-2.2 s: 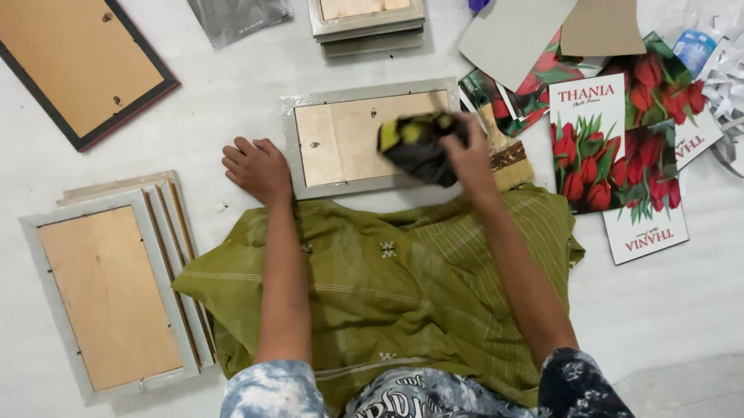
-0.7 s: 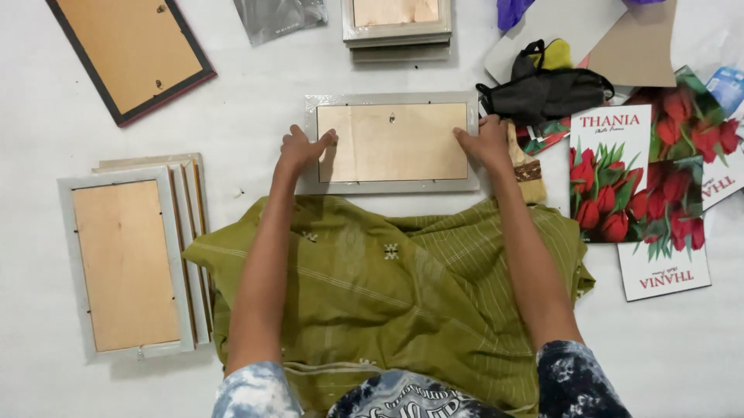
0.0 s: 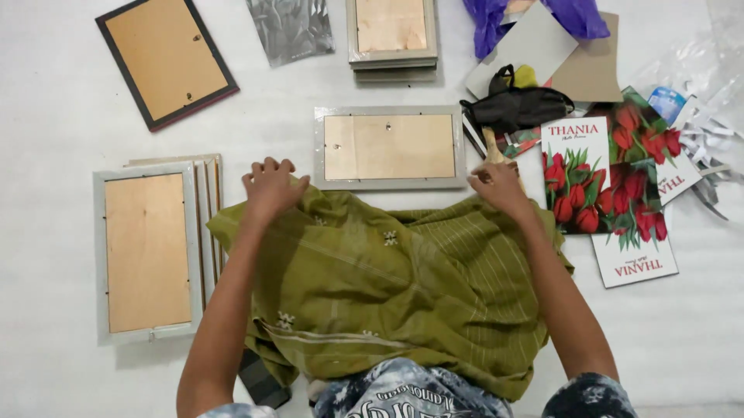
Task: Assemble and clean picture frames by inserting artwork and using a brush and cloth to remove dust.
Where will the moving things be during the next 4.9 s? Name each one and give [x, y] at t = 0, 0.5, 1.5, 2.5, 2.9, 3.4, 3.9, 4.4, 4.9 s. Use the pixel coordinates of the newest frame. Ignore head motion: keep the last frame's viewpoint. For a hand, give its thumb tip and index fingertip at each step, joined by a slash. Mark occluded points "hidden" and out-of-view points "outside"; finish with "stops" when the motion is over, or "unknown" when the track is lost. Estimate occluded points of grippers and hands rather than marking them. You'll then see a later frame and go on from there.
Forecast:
gold picture frame with tulip insert: [389, 147] [389, 147] [389, 147] [388, 143] [389, 109] [386, 119] [378, 145] stops
left hand: [309, 180]/[292, 176] [240, 196]/[239, 193] [260, 383]/[257, 382] [337, 128]/[309, 126] [325, 103]/[305, 98] [298, 129]/[302, 111] [315, 152]/[305, 154] [307, 168]/[282, 143] [306, 173]/[282, 144]
right hand: [468, 180]/[473, 176] [508, 174]/[513, 175] [568, 330]/[571, 345] [447, 130]/[462, 132] [454, 103]/[471, 93] [467, 124]/[465, 113] [440, 150]/[452, 140] [490, 134]/[499, 130] [482, 148]/[520, 139]

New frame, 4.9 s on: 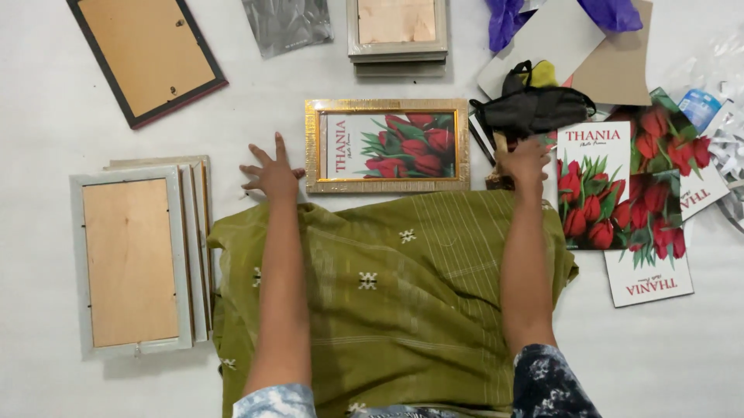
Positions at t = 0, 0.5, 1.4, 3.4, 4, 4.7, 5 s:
gold picture frame with tulip insert: [387, 145] [387, 145] [387, 145] [388, 157] stops
wooden-handled paintbrush: [501, 166] [502, 133] [488, 138] [472, 124] [372, 191] [401, 174] [350, 182]
left hand: [303, 170]/[278, 137] [304, 172]/[279, 139] [302, 170]/[278, 137] [359, 125]/[350, 114] [334, 104]/[335, 101] [328, 99]/[331, 96] [326, 96]/[331, 96]
right hand: [497, 150]/[539, 143] [498, 138]/[503, 127] [455, 156]/[472, 153] [476, 151]/[468, 135] [383, 212]/[369, 179] [411, 197]/[412, 168] [365, 201]/[363, 176]

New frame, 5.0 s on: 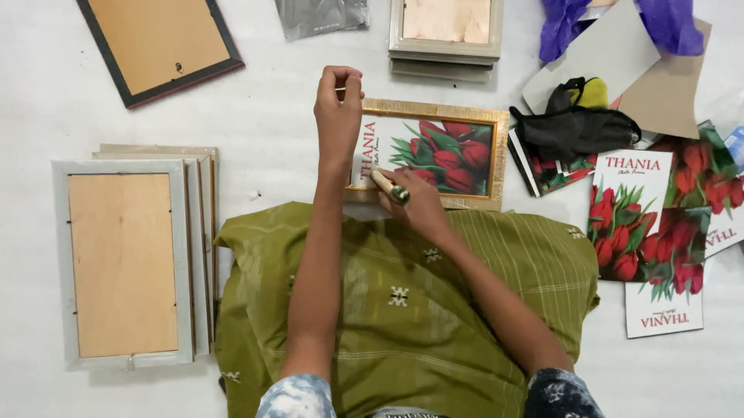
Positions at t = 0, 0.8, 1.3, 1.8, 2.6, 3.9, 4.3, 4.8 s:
gold picture frame with tulip insert: [418, 156] [416, 154] [421, 156] [421, 156] [393, 150] stops
wooden-handled paintbrush: [385, 185] [368, 223] [401, 133] [429, 146] [356, 97] [386, 119] [342, 106] [390, 97]
left hand: [355, 80]/[360, 80] [338, 68]/[351, 68] [373, 75]/[355, 71] [421, 155]/[424, 144] [360, 105]/[353, 85] [386, 124]/[395, 105] [352, 116]/[360, 99] [400, 100]/[405, 92]
right hand: [383, 197]/[383, 170] [366, 235]/[349, 207] [390, 142]/[396, 134] [434, 168]/[436, 143] [469, 159]/[474, 158] [457, 158]/[476, 155] [457, 161]/[478, 152] [465, 160]/[477, 153]

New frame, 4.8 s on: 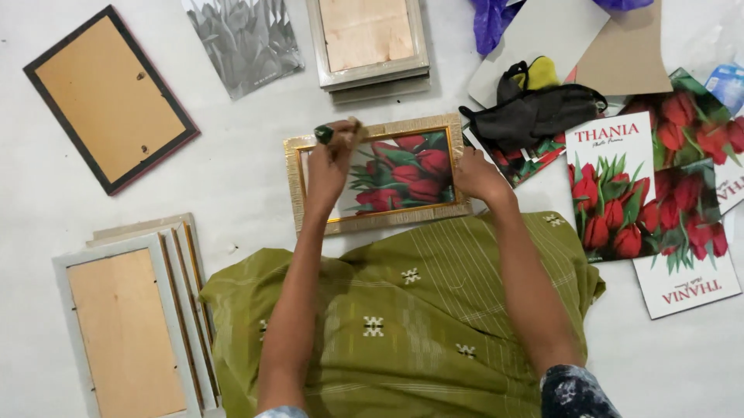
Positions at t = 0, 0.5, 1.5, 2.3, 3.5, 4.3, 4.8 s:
gold picture frame with tulip insert: [378, 175] [377, 172] [360, 173] [365, 165] [376, 160] [375, 155] [373, 161]
wooden-handled paintbrush: [342, 135] [342, 139] [438, 169] [351, 205] [315, 192] [297, 205] [309, 128]
left hand: [352, 135]/[356, 127] [354, 137]/[357, 127] [460, 166]/[451, 154] [358, 208]/[353, 207] [331, 206]/[328, 207] [301, 197]/[299, 189] [319, 135]/[292, 112]
right hand: [453, 170]/[468, 160] [456, 176]/[460, 165] [456, 156]/[450, 137] [437, 154]/[454, 143] [449, 150]/[467, 140] stops

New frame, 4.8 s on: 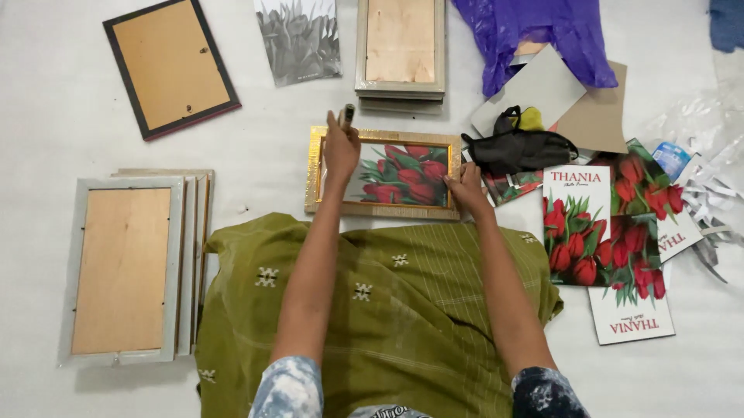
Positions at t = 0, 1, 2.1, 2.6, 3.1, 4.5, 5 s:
wooden-handled paintbrush: [345, 125] [328, 132] [384, 154] [365, 155] [405, 173] [326, 170] [447, 183]
left hand: [353, 133]/[334, 110] [342, 136]/[336, 126] [400, 148]/[392, 148] [376, 161]/[374, 139] [416, 174]/[405, 176] [338, 173]/[331, 154] [448, 190]/[447, 174]
right hand: [446, 175]/[460, 172] [444, 179]/[459, 174] [442, 180]/[457, 177] [444, 175]/[451, 177] [451, 169]/[451, 171] [454, 160]/[462, 171] [458, 164]/[461, 169]

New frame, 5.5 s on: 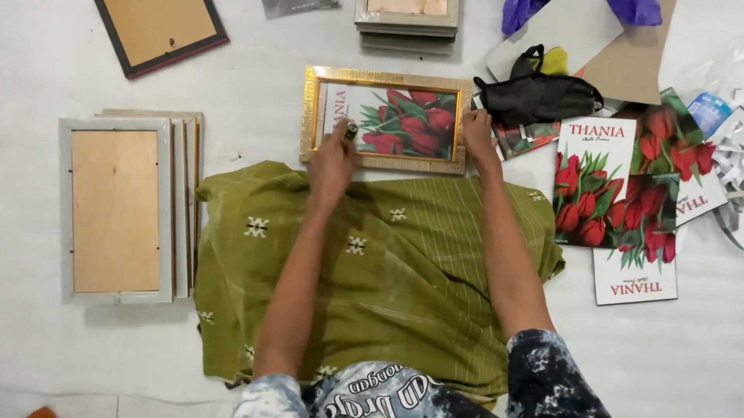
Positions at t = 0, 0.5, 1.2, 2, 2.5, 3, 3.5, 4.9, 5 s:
gold picture frame with tulip insert: [386, 120] [386, 123] [382, 128] [389, 134] [385, 136] [389, 131] [387, 129] [400, 154] [400, 154]
wooden-handled paintbrush: [349, 137] [426, 150] [304, 129] [424, 127] [316, 83] [470, 79] [316, 87] [379, 145] [385, 143]
left hand: [353, 143]/[349, 130] [436, 163]/[432, 132] [317, 133]/[309, 129] [438, 121]/[432, 125] [318, 90]/[314, 69] [482, 70]/[471, 67] [323, 85]/[317, 67] [373, 154]/[368, 118] [377, 153]/[371, 120]
right hand: [466, 112]/[468, 119] [470, 111]/[468, 118] [467, 112]/[470, 123] [481, 116]/[475, 126] [473, 116]/[474, 126] [485, 108]/[487, 115] [479, 112]/[478, 119] [339, 335]/[335, 344] [321, 365]/[323, 369]

